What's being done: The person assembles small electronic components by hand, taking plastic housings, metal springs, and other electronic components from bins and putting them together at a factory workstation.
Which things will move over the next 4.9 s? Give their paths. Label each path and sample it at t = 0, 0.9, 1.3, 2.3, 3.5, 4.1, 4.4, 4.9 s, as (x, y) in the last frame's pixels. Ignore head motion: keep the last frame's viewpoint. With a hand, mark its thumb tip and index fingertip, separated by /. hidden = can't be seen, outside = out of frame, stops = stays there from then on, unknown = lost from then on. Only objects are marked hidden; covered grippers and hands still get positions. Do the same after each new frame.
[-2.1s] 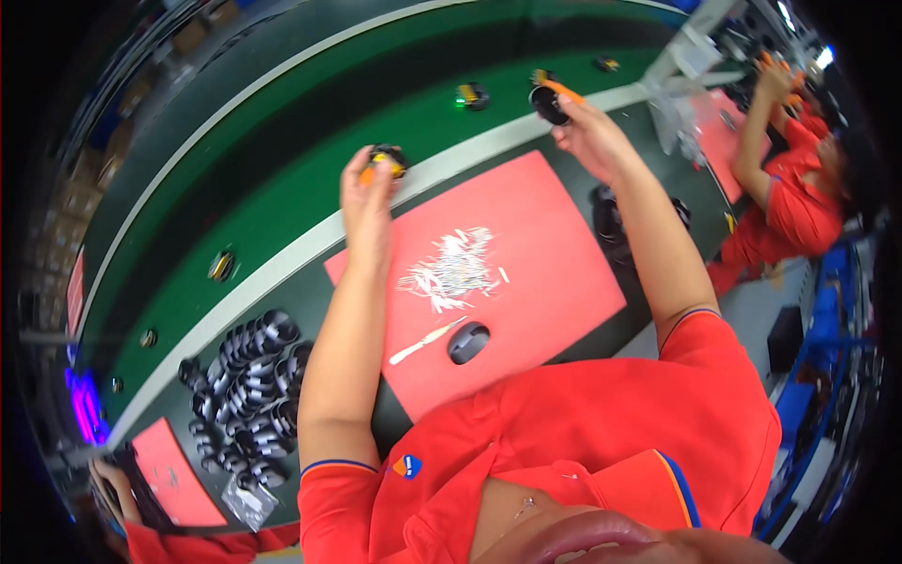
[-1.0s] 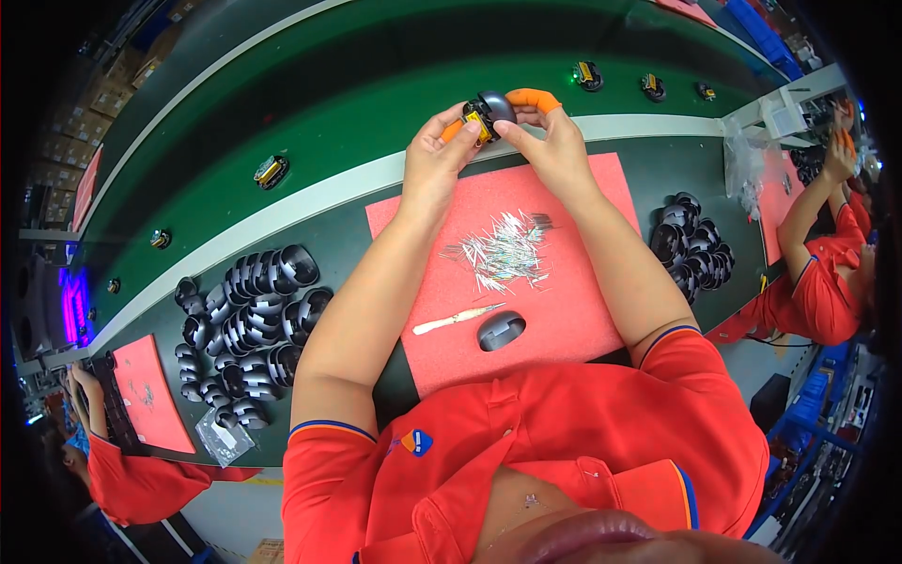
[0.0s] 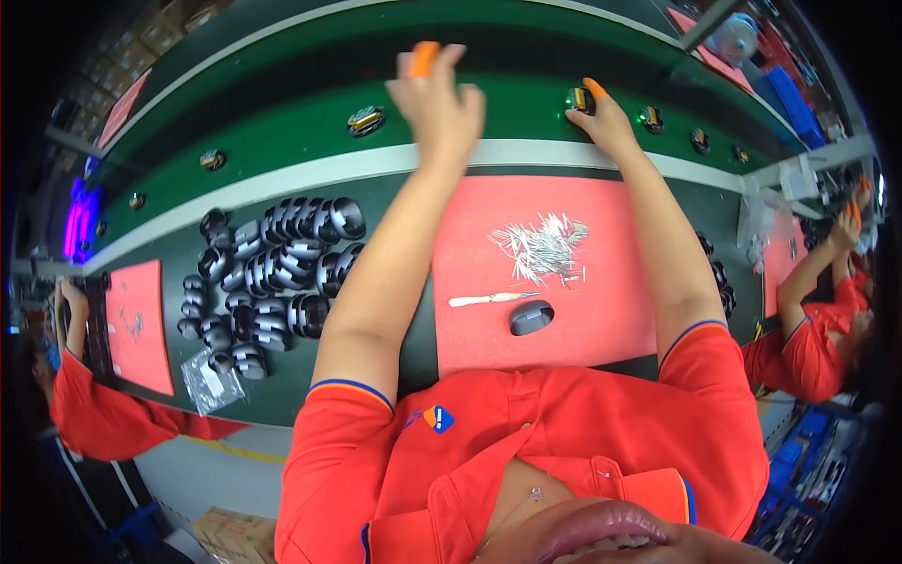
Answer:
black base module with yellow battery: (578, 102) (636, 118) stops
dark plastic case shell: (588, 100) (642, 119) stops
black base module with yellow battery: (365, 121) (511, 87) (541, 131) (536, 125) (536, 130) (537, 129) (532, 133) (584, 108)
dark plastic case shell: hidden (715, 270) (726, 226) (549, 118) (546, 127) (544, 129) (541, 138) (585, 129)
black base module with yellow battery: (211, 159) (211, 159) (211, 159) (211, 159) (211, 159) (211, 159) (211, 159) (313, 97)
left hand: (465, 90)/(456, 52) (474, 84)/(471, 74) (512, 116)/(514, 103) (521, 123)/(522, 114) (523, 128)/(525, 119) (525, 128)/(521, 119) (535, 130)/(506, 107) (323, 106)/(332, 74)
right hand: (568, 114)/(585, 81) (718, 265)/(718, 256) (728, 219)/(729, 210) (546, 132)/(557, 108) (538, 139)/(548, 125) (533, 143)/(543, 123) (526, 152)/(539, 95) (550, 114)/(564, 77)

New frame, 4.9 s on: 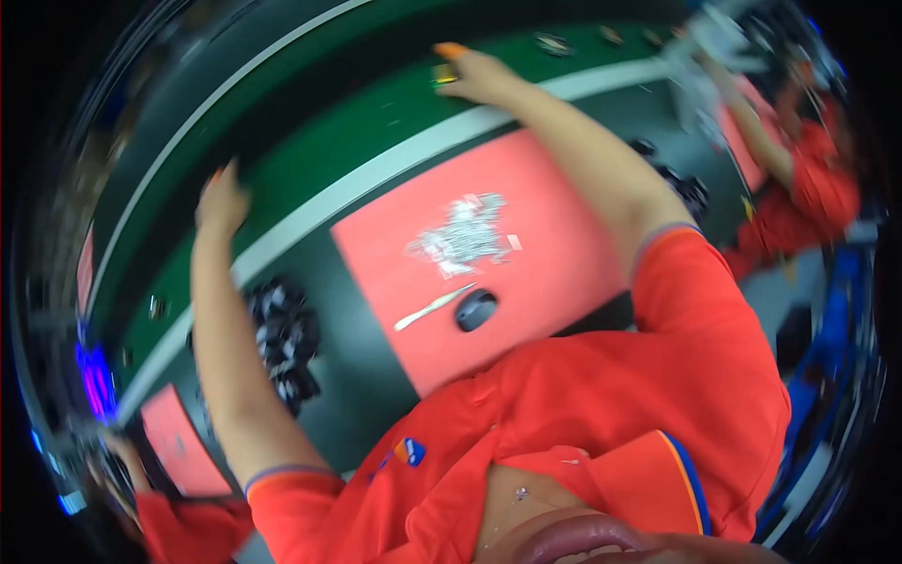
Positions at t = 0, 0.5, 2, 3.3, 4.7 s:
black base module with yellow battery: (445, 76) (471, 70) stops
dark plastic case shell: (442, 102) (481, 69) stops
black base module with yellow battery: (233, 187) (276, 129) (360, 169) (369, 173) hidden
left hand: (235, 195)/(229, 163) (243, 132)/(251, 126) (393, 151)/(392, 139) (390, 152)/(382, 139) (387, 152)/(395, 140)
right hand: (434, 93)/(432, 50) (627, 119)/(624, 105) (413, 140)/(411, 106) (412, 170)/(402, 113) (500, 223)/(505, 211)

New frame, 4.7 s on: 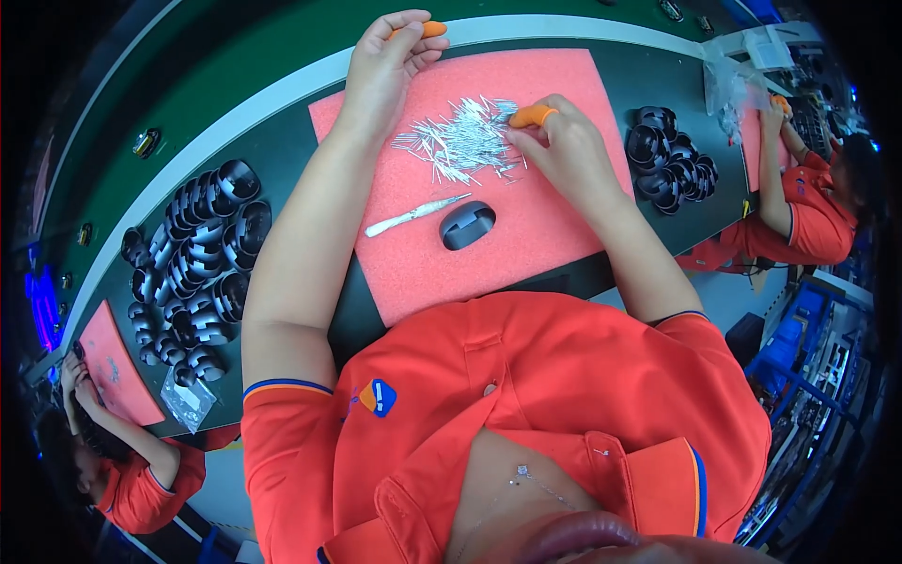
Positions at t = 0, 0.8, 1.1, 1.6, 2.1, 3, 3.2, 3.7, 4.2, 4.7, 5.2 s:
dark plastic case shell: (467, 224) (467, 224) (467, 224) (467, 224) (467, 224) (467, 224) (467, 224) (467, 224) (463, 242) (456, 136) (453, 67)
left hand: (413, 25)/(424, 17) (418, 28)/(428, 19) (423, 24)/(432, 19) (425, 27)/(436, 22) (461, 46)/(470, 43) (455, 50)/(455, 68) (455, 46)/(461, 67) (469, 245)/(468, 192) (449, 212)/(461, 193) (442, 131)/(465, 103) (462, 79)/(443, 44)
right hand: (518, 133)/(525, 123) (516, 136)/(517, 121) (532, 126)/(530, 114) (523, 134)/(518, 121) (501, 64)/(497, 56) (477, 61)/(472, 44) (477, 58)/(477, 46) (493, 34)/(488, 25) (476, 54)/(467, 45) (502, 47)/(493, 35) (480, 55)/(478, 49)

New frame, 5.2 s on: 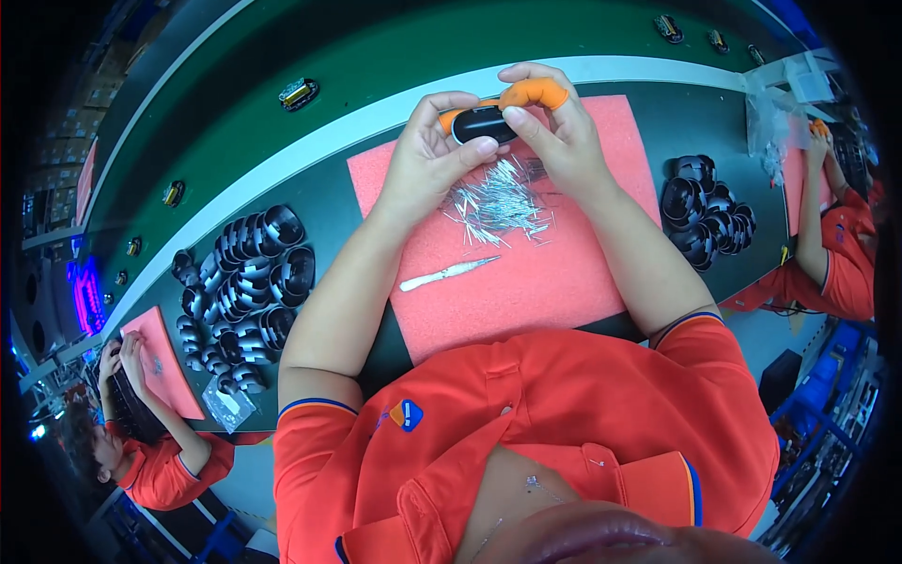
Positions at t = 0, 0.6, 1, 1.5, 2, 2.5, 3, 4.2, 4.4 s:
black base module with yellow battery: (297, 94) (297, 94) (297, 94) (297, 94) (297, 94) (297, 94) (400, 48) (417, 97) (413, 99)
dark plastic case shell: (483, 125) (489, 132) (489, 133) (490, 134) (491, 129) (503, 135) (506, 94) (435, 72) (436, 74)
left hand: (492, 140)/(475, 98) (495, 149)/(479, 110) (496, 149)/(481, 109) (501, 153)/(483, 111) (503, 152)/(477, 98) (504, 159)/(489, 103) (401, 54)/(392, 29) (414, 92)/(413, 77) (411, 94)/(410, 78)
right hand: (509, 115)/(508, 106) (508, 118)/(506, 108) (506, 118)/(503, 110) (504, 120)/(504, 113) (499, 132)/(500, 97) (517, 96)/(486, 119) (531, 78)/(503, 82) (443, 84)/(448, 51) (441, 91)/(452, 54)

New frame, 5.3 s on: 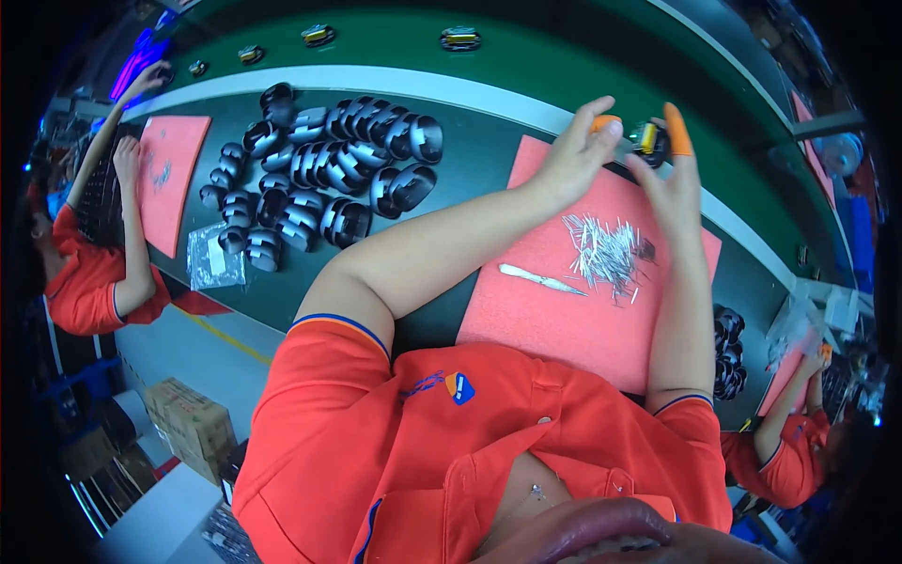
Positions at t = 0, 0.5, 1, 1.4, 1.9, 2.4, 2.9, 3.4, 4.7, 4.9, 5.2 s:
black base module with yellow battery: (645, 138) (683, 127) (770, 201) stops
dark plastic case shell: (658, 144) (693, 133) (772, 207) stops
black base module with yellow battery: (459, 38) (459, 38) (641, 72) (640, 94) (638, 117) (636, 135) (638, 139) (642, 141) (651, 144) (652, 141) (645, 102)
dark plastic case shell: (426, 138) (426, 138) (426, 138) (429, 140) (502, 123) (654, 138) (647, 133) (648, 135) (655, 143) (656, 145) (651, 110)
left hand: (623, 131)/(612, 106) (617, 112)/(628, 90) (628, 90)/(629, 56) (710, 412)/(724, 410) (716, 328)/(758, 300) (608, 124)/(607, 109) (610, 129)/(611, 118) (610, 131)/(608, 119) (609, 129)/(608, 115) (612, 123)/(604, 105) (629, 104)/(615, 77)
right hand: (634, 154)/(667, 109) (678, 129)/(708, 110) (632, 129)/(632, 112) (425, 118)/(454, 95) (486, 106)/(496, 91) (666, 136)/(659, 126) (640, 140)/(646, 127) (629, 142)/(643, 128) (620, 145)/(632, 136) (644, 138)/(634, 128) (669, 142)/(662, 125)

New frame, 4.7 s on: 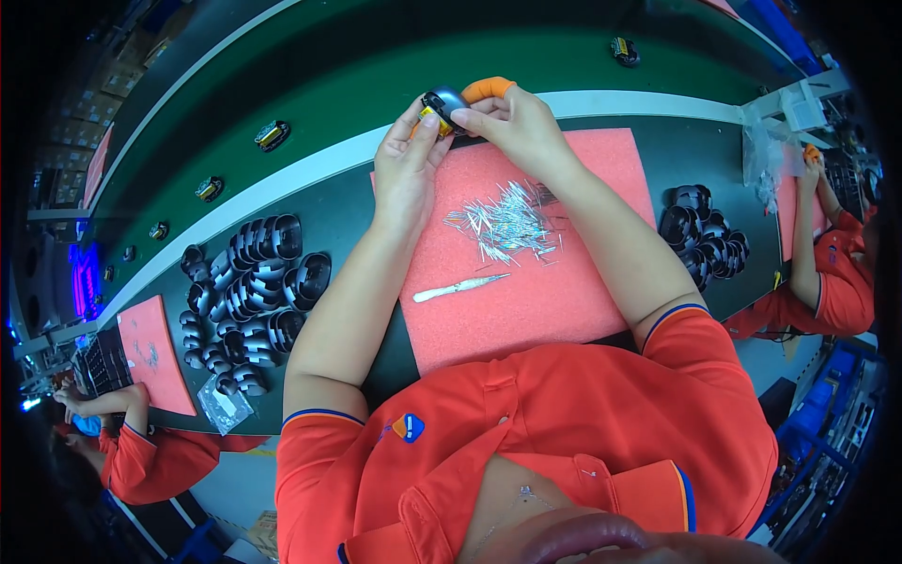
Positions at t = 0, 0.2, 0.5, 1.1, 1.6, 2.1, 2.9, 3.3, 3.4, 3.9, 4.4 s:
black base module with yellow battery: (435, 116) (432, 113) (429, 70) (483, 50) stops
dark plastic case shell: (450, 106) (449, 108) (445, 69) (493, 49) stops
black base module with yellow battery: (272, 134) (272, 134) (272, 134) (299, 112) (312, 103) (468, 104) (438, 107) (442, 107) (444, 106) (449, 108) (388, 82)
dark plastic case shell: hidden hidden hidden hidden hidden (702, 123) (475, 83) (478, 87) (479, 86) (472, 96) (406, 76)
left hand: (432, 113)/(432, 97) (430, 106)/(423, 90) (450, 69)/(427, 53) (343, 67)/(336, 43) (309, 107)/(306, 89) (437, 95)/(446, 79) (450, 103)/(456, 87) (452, 105)/(454, 90) (453, 105)/(455, 90) (455, 108)/(452, 90) (407, 78)/(374, 58)
right hand: (455, 118)/(469, 97) (471, 94)/(466, 88) (500, 78)/(490, 64) (617, 75)/(598, 66) (699, 193)/(707, 192) (712, 124)/(706, 118) (484, 97)/(493, 67) (483, 103)/(498, 75) (483, 105)/(500, 75) (477, 111)/(493, 85) (490, 95)/(491, 75)

